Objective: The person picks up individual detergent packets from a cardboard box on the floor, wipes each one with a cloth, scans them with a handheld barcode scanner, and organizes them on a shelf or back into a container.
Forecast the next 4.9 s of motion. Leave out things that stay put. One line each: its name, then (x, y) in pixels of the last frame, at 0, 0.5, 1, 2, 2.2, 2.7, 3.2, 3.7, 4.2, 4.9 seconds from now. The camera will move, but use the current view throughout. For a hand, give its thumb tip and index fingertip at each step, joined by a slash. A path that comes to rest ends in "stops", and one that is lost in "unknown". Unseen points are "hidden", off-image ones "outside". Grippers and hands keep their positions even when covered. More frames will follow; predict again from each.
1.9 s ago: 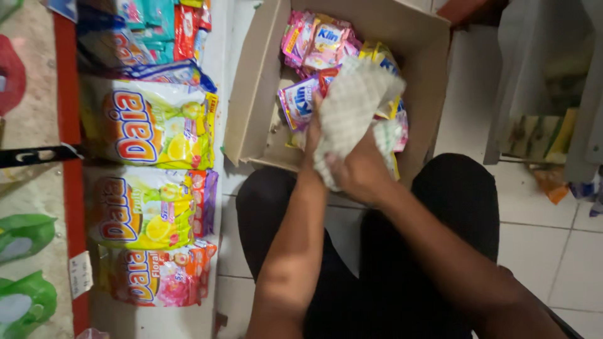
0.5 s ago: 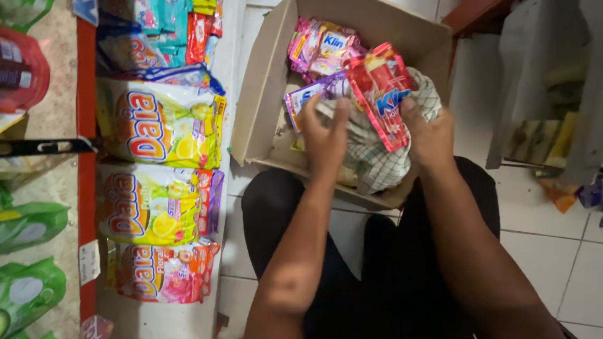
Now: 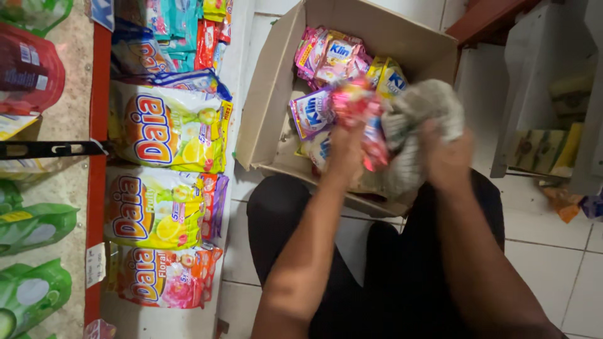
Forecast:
white checked cloth: (419, 127) (345, 148) (393, 134) hidden hidden hidden hidden hidden hidden hidden
red Klin detergent pouch: (363, 121) (314, 107) (295, 105) hidden hidden hidden hidden hidden hidden hidden
left hand: (365, 114)/(370, 104) (296, 101)/(318, 93) (284, 95)/(298, 79) unknown
right hand: (426, 117)/(417, 107) (337, 192)/(341, 156) (395, 123)/(414, 111) unknown

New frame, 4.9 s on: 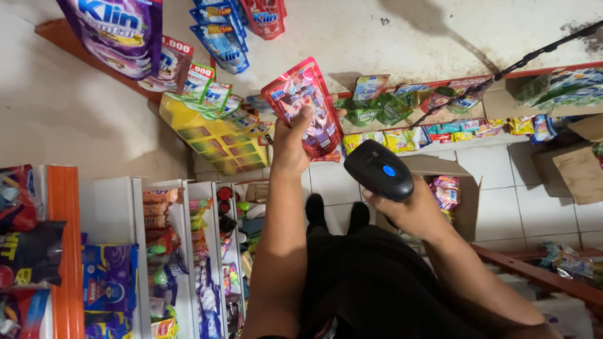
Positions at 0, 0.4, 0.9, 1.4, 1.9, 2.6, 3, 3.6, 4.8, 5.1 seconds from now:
red Klin detergent pouch: (304, 110) (302, 130) (307, 147) (296, 133) (332, 134) (315, 94) (314, 67) (299, 32) (301, 25) (295, 38)
black barcode scanner: (379, 171) (429, 113) (428, 28) (428, 27) (442, 38) stops
left hand: (309, 110)/(315, 90) (289, 119)/(299, 111) (278, 132)/(310, 124) (261, 117)/(324, 91) (299, 114)/(354, 103) (322, 113)/(324, 110) (308, 86)/(318, 80) (296, 41)/(279, 31) (306, 34)/(290, 23) (377, 97)/(375, 95)
right hand: (367, 197)/(370, 186) (416, 142)/(417, 129) (412, 51)/(433, 29) (414, 47)/(440, 26) (352, 107)/(350, 102) (343, 105)/(343, 105) (341, 80)/(339, 84) (318, 23)/(317, 24) (326, 23)/(326, 17) (387, 99)/(384, 96)

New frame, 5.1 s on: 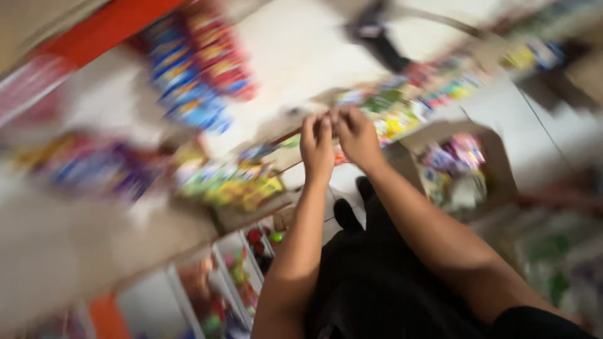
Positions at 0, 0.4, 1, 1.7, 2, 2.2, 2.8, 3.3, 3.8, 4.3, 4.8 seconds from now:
purple Klin detergent pouch: (437, 157) (437, 157) (437, 157) (446, 199) (453, 203) (446, 202) (446, 202) (446, 202) (446, 202) (446, 202) (454, 206)
dark red Klin detergent pouch: hidden hidden hidden hidden hidden hidden (444, 214) (447, 212) (461, 219) (458, 201) (458, 201)
pink Klin detergent pouch: (466, 151) (466, 151) (466, 151) (466, 151) (466, 151) (466, 151) (466, 151) (466, 151) (466, 151) (434, 186) (436, 203)
left hand: (326, 119)/(324, 116) (456, 206)/(456, 207) (439, 208)/(438, 211) (417, 201)/(416, 203) (418, 199)/(418, 201) (423, 200)/(422, 202) (423, 199)/(424, 201) (425, 202)/(426, 204) (427, 203)/(427, 203) (424, 208)/(423, 207) (422, 200)/(421, 199)
right hand: (335, 118)/(331, 114) (476, 225)/(473, 221) (447, 228)/(447, 229) (449, 212)/(451, 215) (461, 218)/(470, 213) (421, 215)/(425, 211) (416, 223)/(420, 224) (451, 224)/(449, 225) (471, 235)/(471, 235) (433, 191)/(445, 182) (428, 216)/(428, 212)

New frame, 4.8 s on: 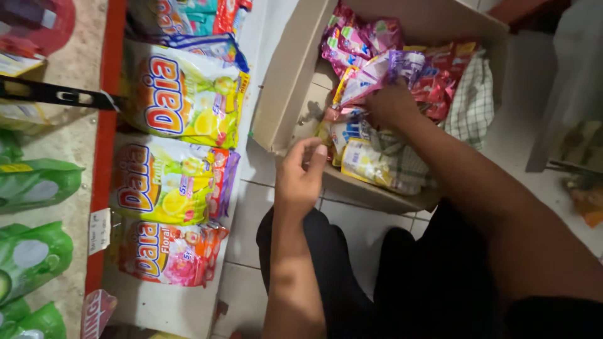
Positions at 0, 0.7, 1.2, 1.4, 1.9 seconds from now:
purple Klin detergent pouch: (403, 68) (405, 86) (406, 98) stops
pink Klin detergent pouch: (363, 83) (332, 89) (375, 113) (355, 130) (367, 141)
left hand: (324, 149)/(322, 142) (348, 147)/(342, 139) (301, 139)/(293, 143) stops
right hand: (372, 123)/(366, 113) (341, 106)/(333, 76) (381, 137)/(373, 126) (354, 125)/(354, 112) (359, 146)/(354, 137)

